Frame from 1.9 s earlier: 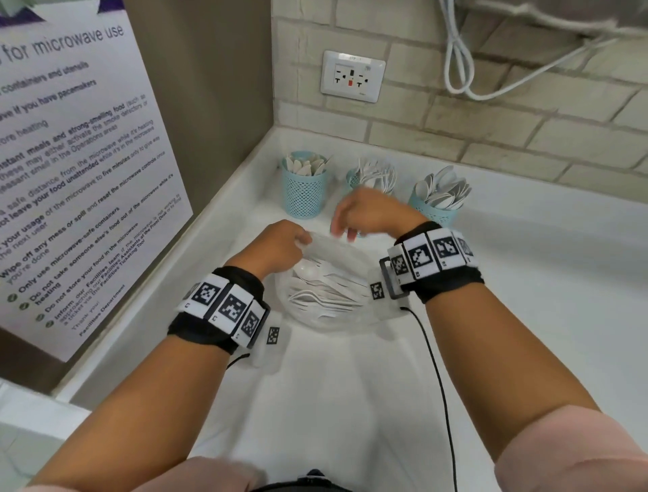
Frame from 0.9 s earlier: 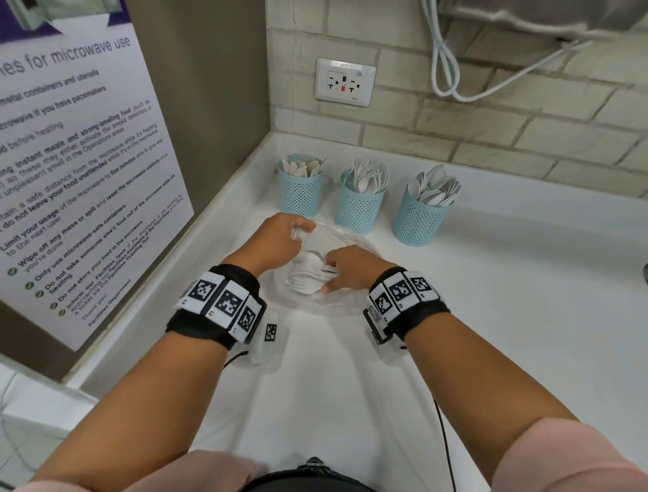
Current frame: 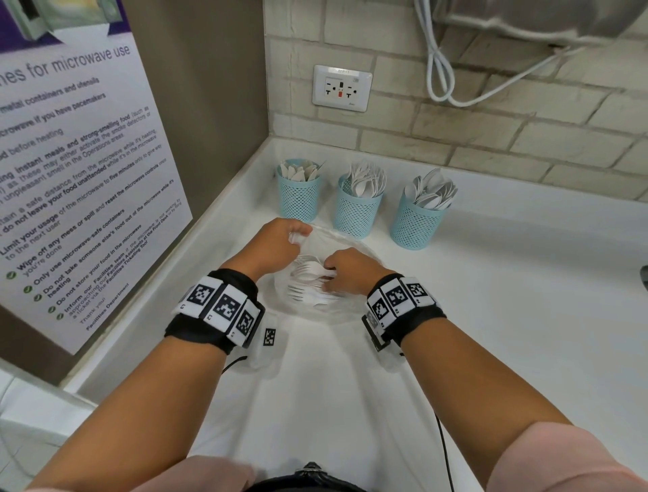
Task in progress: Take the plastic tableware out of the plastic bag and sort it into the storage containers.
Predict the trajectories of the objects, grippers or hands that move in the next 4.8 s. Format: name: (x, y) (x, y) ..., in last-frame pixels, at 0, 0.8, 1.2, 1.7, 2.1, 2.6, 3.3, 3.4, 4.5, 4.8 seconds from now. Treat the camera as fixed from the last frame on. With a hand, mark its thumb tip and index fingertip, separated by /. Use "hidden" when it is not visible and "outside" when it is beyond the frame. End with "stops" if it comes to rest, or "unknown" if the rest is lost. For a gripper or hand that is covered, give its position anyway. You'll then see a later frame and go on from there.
few white plastic forks: (312, 274) (356, 202) (344, 218) (343, 227) (342, 227) (335, 228) (379, 171) (389, 153) hidden hidden
few white plastic spoons: hidden (354, 197) (335, 211) (328, 217) (327, 217) (328, 215) (319, 205) (320, 199) (322, 201) (325, 205)
white plastic knife: hidden (341, 202) (319, 213) (319, 219) (315, 217) (307, 213) (299, 207) (303, 203) (308, 199) (311, 203)
left hand: (295, 244)/(309, 228) (333, 227)/(343, 227) (339, 230)/(351, 235) (334, 234)/(347, 236) (332, 233)/(344, 232) (331, 233)/(332, 230) (324, 215)/(327, 216) (323, 211)/(328, 211) (310, 198)/(332, 209) (315, 206)/(329, 213)
right hand: (323, 285)/(334, 282) (340, 208)/(336, 197) (324, 213)/(318, 213) (324, 207)/(317, 213) (334, 213)/(341, 210) (335, 207)/(357, 191) (405, 152)/(424, 127) (416, 135)/(440, 104) (346, 155)/(354, 139) (339, 177)/(338, 171)

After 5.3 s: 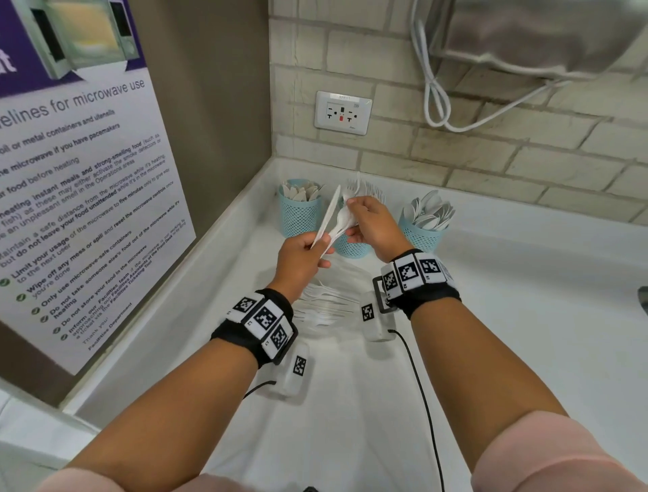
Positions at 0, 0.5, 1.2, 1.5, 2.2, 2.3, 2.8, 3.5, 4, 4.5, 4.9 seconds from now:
clear plastic bag: (330, 301) (330, 301) (330, 301) (330, 301) (330, 301) (330, 301) (330, 301) (318, 288) (317, 290) stops
few white plastic spoons: (337, 229) (362, 225) (429, 198) (449, 184) (438, 194) (425, 203) hidden hidden hidden hidden hidden
white plastic knife: (323, 227) (335, 223) (330, 226) (326, 226) (329, 228) (328, 228) (338, 221) (326, 161) (317, 182) hidden hidden
left hand: (325, 233)/(332, 234) (336, 223)/(351, 230) (330, 223)/(347, 224) (326, 224)/(343, 225) (329, 226)/(345, 227) (328, 227)/(345, 227) (336, 220)/(351, 222) (289, 267)/(310, 266) (286, 270)/(303, 266) (286, 272)/(301, 257) (287, 269)/(304, 255)
right hand: (349, 200)/(346, 206) (389, 208)/(383, 194) (446, 191)/(435, 183) (483, 181)/(476, 169) (459, 186)/(441, 171) (444, 196)/(429, 186) (347, 175)/(350, 157) (344, 156)/(329, 138) (325, 173)/(314, 169) (325, 297)/(329, 283) (323, 296)/(329, 283)

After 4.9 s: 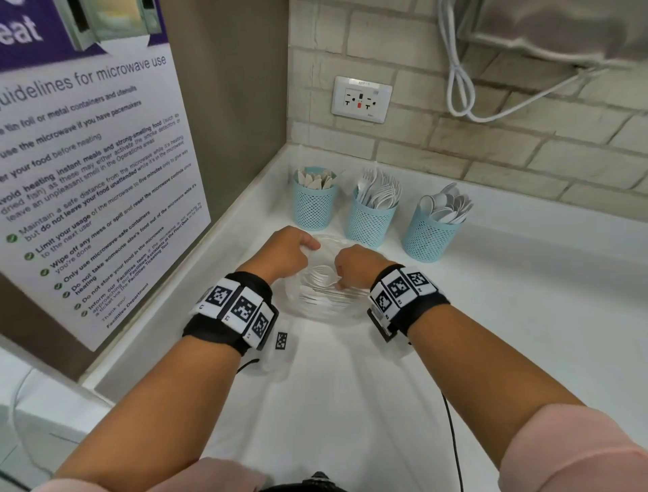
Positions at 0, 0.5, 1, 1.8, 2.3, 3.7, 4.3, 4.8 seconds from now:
clear plastic bag: (327, 282) (331, 285) (332, 285) (349, 288) stops
bunch of white plastic forks: hidden (320, 292) (330, 280) (358, 218) (348, 226) (352, 220) (353, 231) (355, 235)
white plastic knife: hidden hidden hidden hidden (334, 228) (328, 215) (331, 214) (344, 226)
left hand: (300, 257)/(317, 243) (304, 261)/(323, 249) (304, 260)/(323, 247) (355, 232)/(368, 241) (351, 241)/(356, 242) (335, 227)/(338, 225) (333, 224)/(344, 227) (339, 226)/(357, 240)
right hand: (335, 286)/(341, 273) (335, 318)/(336, 292) (342, 296)/(358, 279) (345, 211)/(335, 213) (341, 205)/(365, 186) (354, 211)/(363, 191) (363, 215)/(369, 200) (361, 207)/(361, 203)

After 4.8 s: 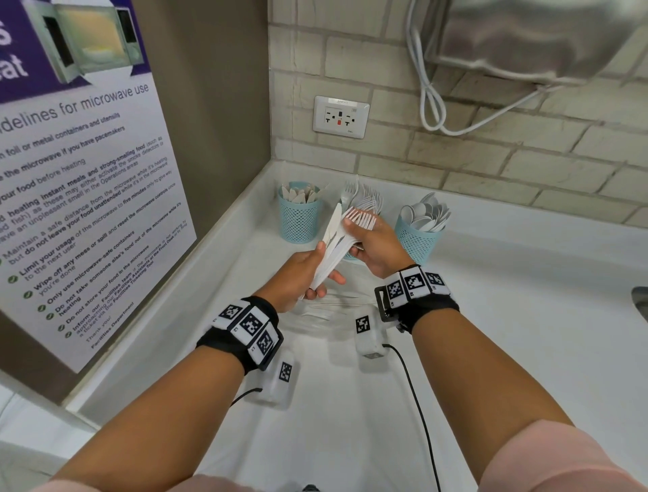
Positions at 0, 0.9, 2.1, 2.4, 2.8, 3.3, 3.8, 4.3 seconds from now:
clear plastic bag: (331, 307) (331, 307) (331, 307) (331, 307) (331, 307) (331, 307) (331, 307) (327, 293)
bunch of white plastic forks: (339, 246) (361, 190) (372, 177) (365, 183) (374, 185) hidden hidden hidden
white plastic knife: (327, 237) (311, 225) (319, 199) (328, 207) (318, 213) (318, 216) (328, 184) (312, 175)
left hand: (322, 238)/(341, 251) (306, 217)/(331, 232) (321, 192)/(335, 201) (329, 197)/(343, 208) (316, 204)/(334, 215) (315, 221)/(330, 220) (301, 208)/(313, 216) (292, 267)/(309, 264)
right hand: (343, 219)/(343, 215) (373, 160)/(372, 162) (379, 138)/(385, 143) (366, 146)/(372, 159) (375, 149)/(382, 162) (340, 194)/(345, 185) (343, 149)/(343, 140) (323, 164)/(308, 156)

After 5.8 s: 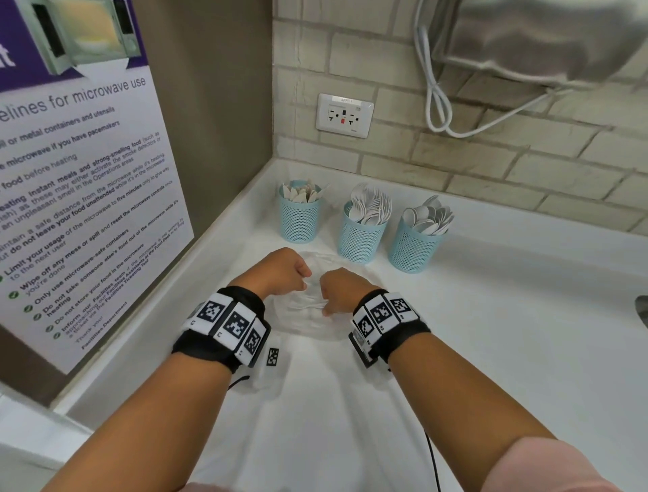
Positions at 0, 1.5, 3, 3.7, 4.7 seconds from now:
bunch of white plastic spoons: hidden (319, 286) (367, 217) (349, 232) (327, 243)
bunch of white plastic knives: hidden hidden (346, 223) (327, 234) (300, 241)
left hand: (305, 285)/(309, 272) (266, 320)/(297, 270) (341, 229)/(350, 243) (342, 246)/(358, 263) (328, 258)/(331, 252)
right hand: (324, 311)/(326, 293) (327, 300)/(327, 298) (346, 203)/(323, 216) (325, 216)/(299, 228) (333, 214)/(351, 198)

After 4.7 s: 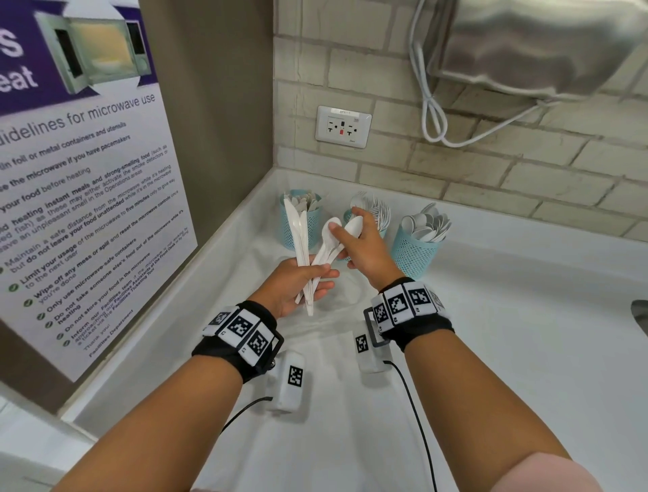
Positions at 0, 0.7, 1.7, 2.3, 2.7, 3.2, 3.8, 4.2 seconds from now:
bunch of white plastic spoons: (328, 251) (335, 248) (341, 250) (459, 200) (429, 208) (414, 203) hidden hidden
bunch of white plastic knives: (302, 249) (307, 253) (310, 247) (321, 237) (323, 238) (331, 244) (327, 241) (322, 245)
left hand: (329, 265)/(332, 259) (324, 252)/(328, 257) (337, 255)/(338, 256) (338, 238)/(347, 247) (339, 240)/(348, 250) (329, 231)/(349, 242) (337, 240)/(348, 240) (327, 238)/(347, 241)
right hand: (333, 222)/(351, 207) (331, 236)/(341, 214) (343, 235)/(354, 214) (499, 188)/(503, 165) (442, 203)/(433, 189) (409, 196)/(405, 186) (333, 226)/(334, 211) (344, 220)/(341, 214)

